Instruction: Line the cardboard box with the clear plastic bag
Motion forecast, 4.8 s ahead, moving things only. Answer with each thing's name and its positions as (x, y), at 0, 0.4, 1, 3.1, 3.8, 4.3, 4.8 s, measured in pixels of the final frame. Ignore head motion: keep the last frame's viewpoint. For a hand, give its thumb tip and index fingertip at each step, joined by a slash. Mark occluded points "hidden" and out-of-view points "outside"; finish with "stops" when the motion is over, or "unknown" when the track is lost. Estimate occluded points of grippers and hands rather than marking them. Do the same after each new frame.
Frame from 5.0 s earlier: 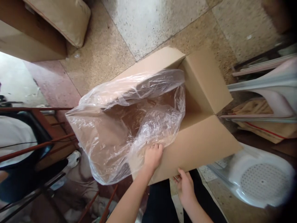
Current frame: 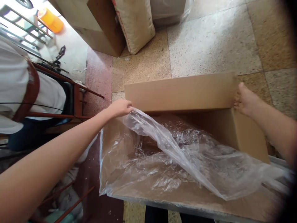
open cardboard box: (181, 142) (187, 149) (184, 154) (175, 149) (185, 155) (188, 156) (181, 150)
clear plastic bag: (179, 158) (184, 159) (178, 161) (177, 150) (185, 155) (184, 152) (177, 150)
left hand: (133, 110)/(131, 109) (122, 95)/(120, 99) (119, 94)/(118, 104) (124, 103)/(120, 107) (168, 117)/(159, 117) (164, 107)/(155, 109) (162, 105)/(153, 109)
right hand: (237, 84)/(227, 92) (260, 84)/(260, 94) (169, 146)/(171, 136) (221, 96)/(227, 104) unknown

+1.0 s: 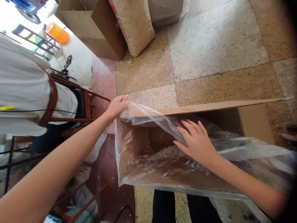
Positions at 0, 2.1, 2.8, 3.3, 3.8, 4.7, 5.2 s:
open cardboard box: (190, 146) (182, 142) (192, 146) (195, 147) (188, 142) (197, 147) (196, 147)
clear plastic bag: (186, 152) (183, 142) (191, 146) (190, 144) (184, 143) (200, 151) (188, 145)
left hand: (128, 96)/(127, 104) (132, 103)/(129, 107) (174, 113)/(165, 114) (169, 105)/(160, 107) (167, 103)/(159, 107) (189, 102)/(189, 91) (171, 124)/(180, 122)
right hand: (177, 139)/(178, 130) (223, 90)/(229, 97) unknown

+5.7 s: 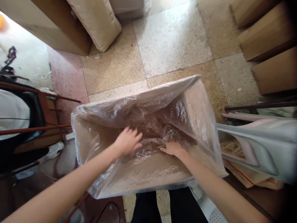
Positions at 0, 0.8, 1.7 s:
open cardboard box: (148, 136) (149, 138) (172, 112)
clear plastic bag: (148, 136) (149, 138) (172, 112)
left hand: (140, 146)/(143, 137) (129, 182)/(142, 169) (126, 124)/(118, 114)

